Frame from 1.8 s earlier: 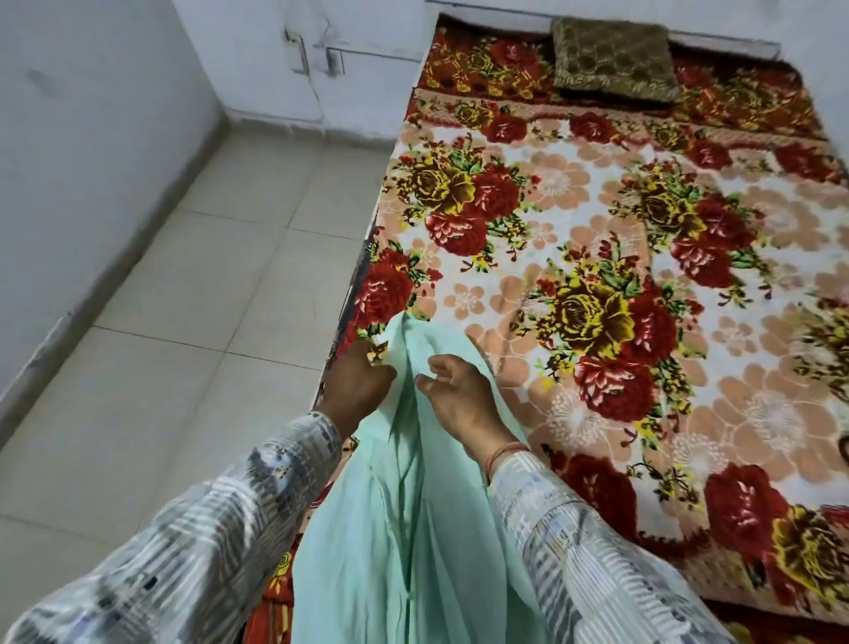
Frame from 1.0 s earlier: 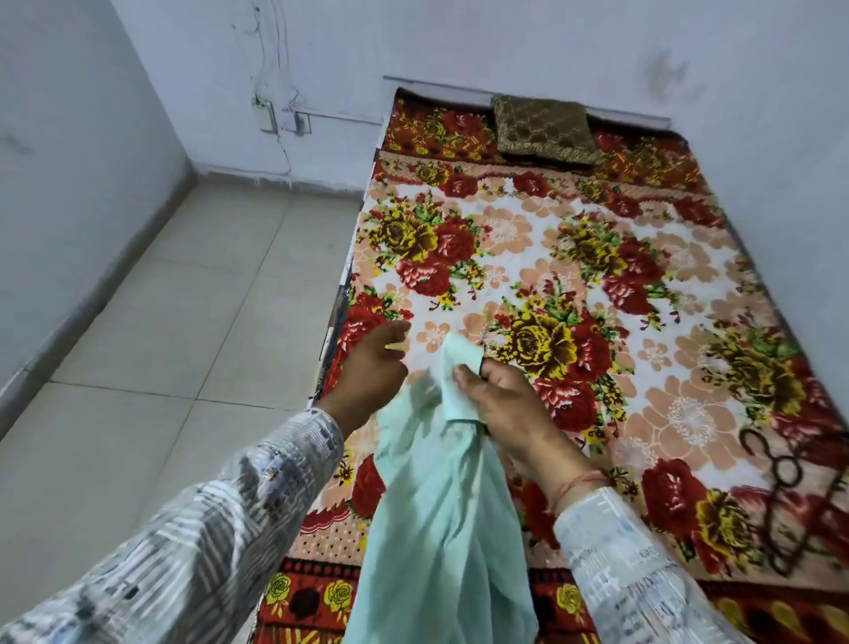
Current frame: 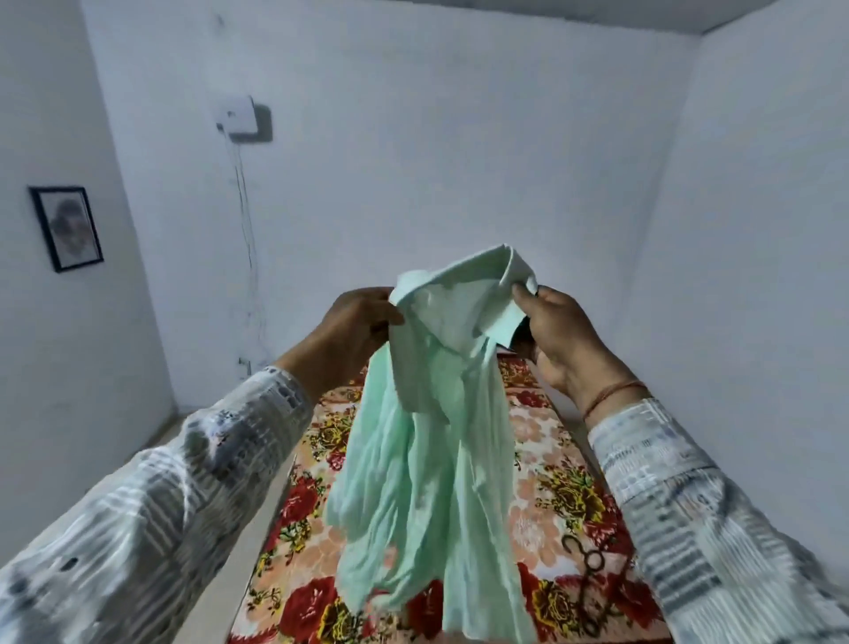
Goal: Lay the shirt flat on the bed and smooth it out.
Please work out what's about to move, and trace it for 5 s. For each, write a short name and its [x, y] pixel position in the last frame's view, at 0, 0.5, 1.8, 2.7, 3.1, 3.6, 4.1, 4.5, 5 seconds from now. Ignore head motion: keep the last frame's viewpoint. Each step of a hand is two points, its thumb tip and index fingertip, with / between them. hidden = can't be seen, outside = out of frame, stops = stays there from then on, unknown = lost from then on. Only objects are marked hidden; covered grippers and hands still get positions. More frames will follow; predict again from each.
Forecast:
mint green button-up shirt: [438, 438] [489, 441] [450, 496] [494, 502] [508, 511] [460, 515] [417, 518] [417, 547] [430, 570]
left hand: [401, 323]/[416, 312] [401, 250]/[386, 263] [464, 305]/[462, 304] [537, 303]/[495, 300] [514, 286]/[449, 313] [454, 293]/[438, 335] [411, 410]/[402, 420] [400, 457]/[397, 465] [432, 513]/[425, 506]
right hand: [511, 286]/[499, 300] [548, 238]/[600, 288] [510, 253]/[548, 298] [514, 286]/[503, 273] [546, 292]/[579, 311] [514, 312]/[508, 327] [448, 417]/[450, 426] [444, 462]/[445, 469] [454, 514]/[463, 509]

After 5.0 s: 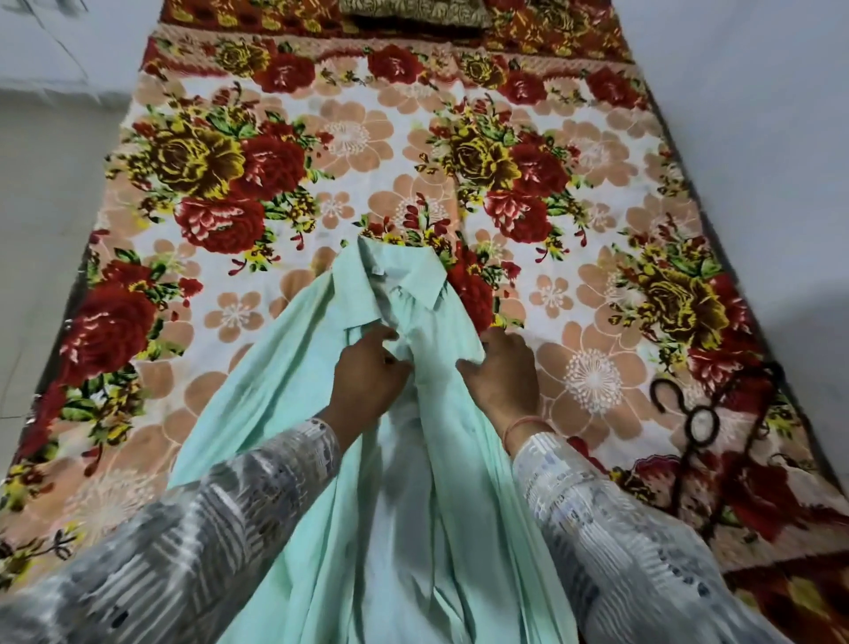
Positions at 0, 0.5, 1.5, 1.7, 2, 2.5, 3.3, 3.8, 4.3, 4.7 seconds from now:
mint green button-up shirt: [405, 485] [427, 456] [427, 461] [433, 466] [409, 474] [405, 482] [418, 525] [417, 555] [420, 570] [391, 524]
left hand: [411, 368]/[396, 346] [421, 385]/[424, 383] [404, 410]/[413, 410] [445, 448]/[442, 450] [403, 462]/[425, 460] [441, 541]/[446, 532] outside outside outside [238, 478]/[233, 470]
right hand: [460, 367]/[478, 351] [525, 325]/[523, 319] [538, 411]/[525, 415] [522, 420]/[515, 426] [524, 471]/[520, 455] [545, 545]/[544, 533] outside/[510, 626] outside outside [365, 563]/[360, 570]

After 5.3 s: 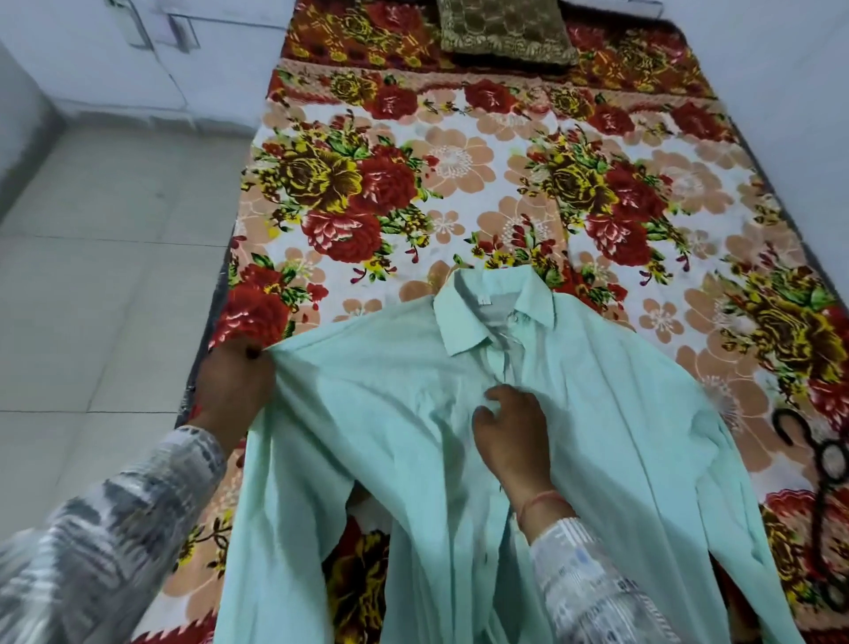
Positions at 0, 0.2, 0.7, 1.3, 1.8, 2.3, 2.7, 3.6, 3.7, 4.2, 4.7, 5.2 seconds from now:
mint green button-up shirt: [517, 465] [500, 456] [484, 456] [499, 475] [522, 488] [526, 503] [527, 501] [505, 514] [503, 526] [508, 511] [497, 514] [499, 516]
left hand: [278, 350]/[272, 353] [314, 355]/[300, 353] [331, 366]/[332, 340] [344, 452]/[326, 419] [249, 456]/[263, 439] [363, 489]/[362, 471] [365, 478]/[365, 465] [309, 526]/[282, 501] [340, 581]/[321, 559] outside outside outside
right hand: [485, 408]/[493, 387] [483, 351]/[499, 342] [467, 345]/[478, 309] [523, 410]/[540, 388] [404, 587]/[412, 582] outside [423, 633]/[431, 631] outside outside outside outside outside

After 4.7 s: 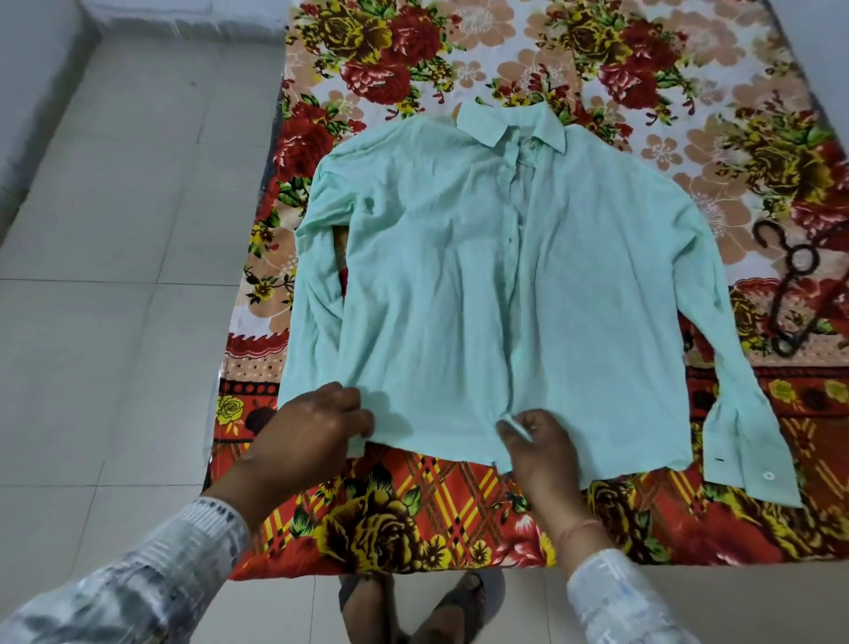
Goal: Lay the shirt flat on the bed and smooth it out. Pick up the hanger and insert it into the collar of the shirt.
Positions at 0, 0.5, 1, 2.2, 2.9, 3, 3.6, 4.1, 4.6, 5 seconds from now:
mint green button-up shirt: [511, 285] [509, 290] [496, 294] [472, 279] [472, 279] [472, 279] [472, 279] [472, 279] [503, 283] [503, 263]
black plastic hanger: [809, 272] [809, 272] [809, 272] [809, 272] [846, 257] [827, 267] outside [657, 162] [617, 160] [540, 143]
left hand: [333, 444]/[362, 435] [447, 406]/[439, 400] [489, 388]/[491, 373] [591, 339]/[585, 333] [789, 268]/[787, 254] [786, 269]/[785, 253] [820, 227]/[800, 222] [634, 133]/[632, 153] [505, 120]/[483, 139] [487, 107]/[490, 101]
right hand: [501, 424]/[507, 433] [492, 446]/[499, 446] [550, 411]/[552, 412] [626, 321]/[616, 347] [800, 272]/[803, 266] [793, 274]/[800, 272] outside [688, 138]/[681, 147] [641, 129]/[640, 154] [545, 115]/[549, 131]

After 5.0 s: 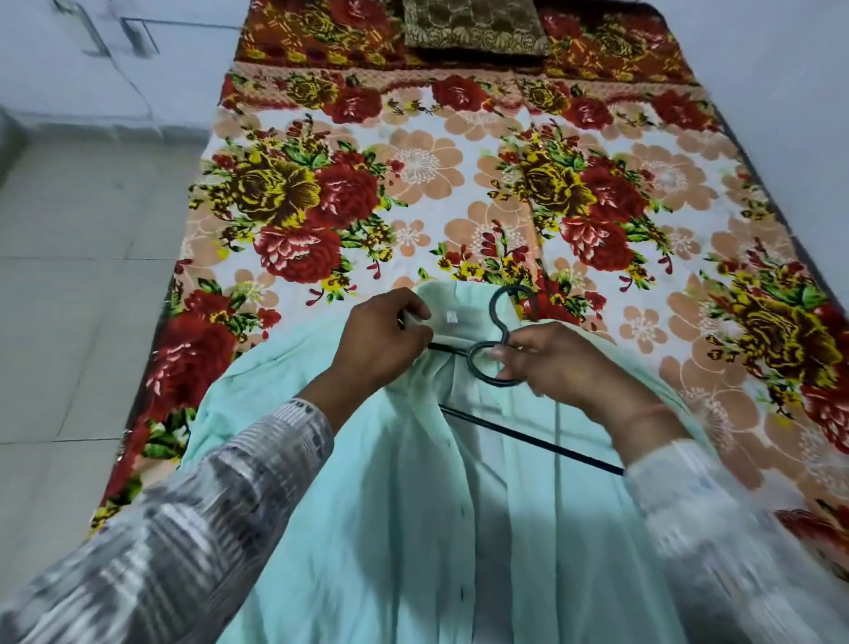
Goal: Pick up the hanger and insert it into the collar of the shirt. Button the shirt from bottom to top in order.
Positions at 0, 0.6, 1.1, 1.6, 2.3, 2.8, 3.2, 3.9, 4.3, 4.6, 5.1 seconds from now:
mint green button-up shirt: [458, 498] [454, 498] [452, 490] [454, 470] [443, 501] [445, 496] [447, 500] [451, 520] [440, 515] [441, 518] [443, 500]
black plastic hanger: [491, 385] [440, 356] [427, 337] [445, 322] [454, 302] stops
left hand: [420, 334]/[424, 325] [424, 291]/[408, 291] [400, 258]/[390, 284] [416, 250]/[405, 285] [482, 457]/[474, 458] [500, 474]/[503, 486] [519, 526]/[505, 542] outside/[483, 627] outside outside outside
right hand: [495, 348]/[502, 369] [425, 330]/[417, 334] [507, 334]/[514, 344] [514, 308]/[518, 283] [482, 435]/[491, 431] [536, 525]/[529, 523] [522, 531]/[537, 561] [609, 571]/[599, 549] outside outside outside

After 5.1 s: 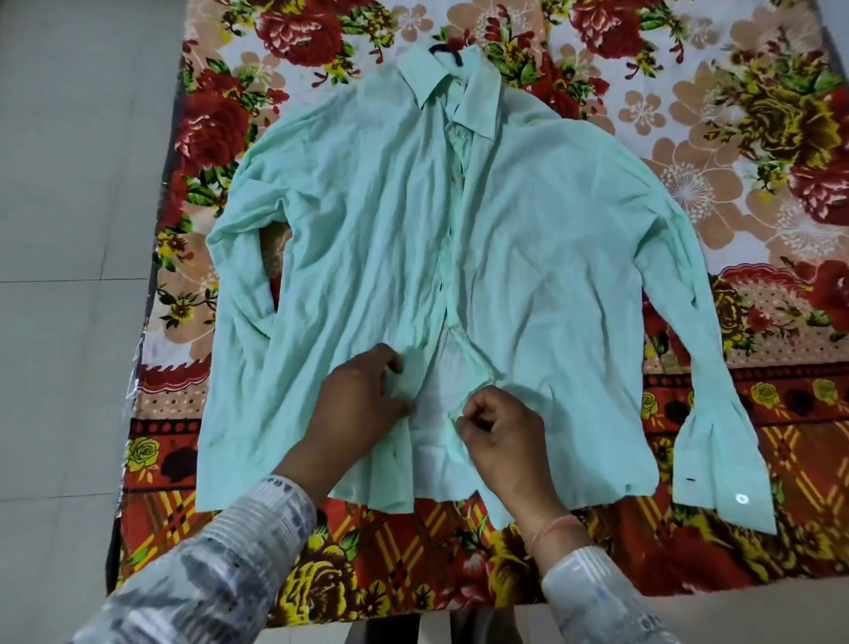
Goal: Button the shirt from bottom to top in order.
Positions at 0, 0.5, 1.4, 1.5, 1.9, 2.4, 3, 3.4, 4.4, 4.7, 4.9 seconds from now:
mint green button-up shirt: [444, 279] [444, 285] [446, 295] [448, 296] [449, 295] [451, 293] [444, 285] [447, 279] stops
left hand: [412, 411]/[399, 381] [426, 416]/[411, 404] [423, 419]/[435, 421] [420, 416]/[433, 417] [436, 423]/[433, 411] [435, 423]/[432, 410] [434, 381]/[428, 373] [452, 362]/[438, 349] [421, 355]/[426, 351] [426, 363]/[435, 354] [420, 361]/[427, 351]
right hand: [460, 426]/[463, 424] [448, 417]/[447, 430] [446, 420]/[441, 437] [444, 418]/[435, 431] [445, 414]/[439, 428] [442, 413]/[435, 422] [475, 392]/[477, 417] [459, 389]/[454, 383] [446, 350]/[445, 345] [448, 355]/[444, 351] [445, 352]/[440, 351]

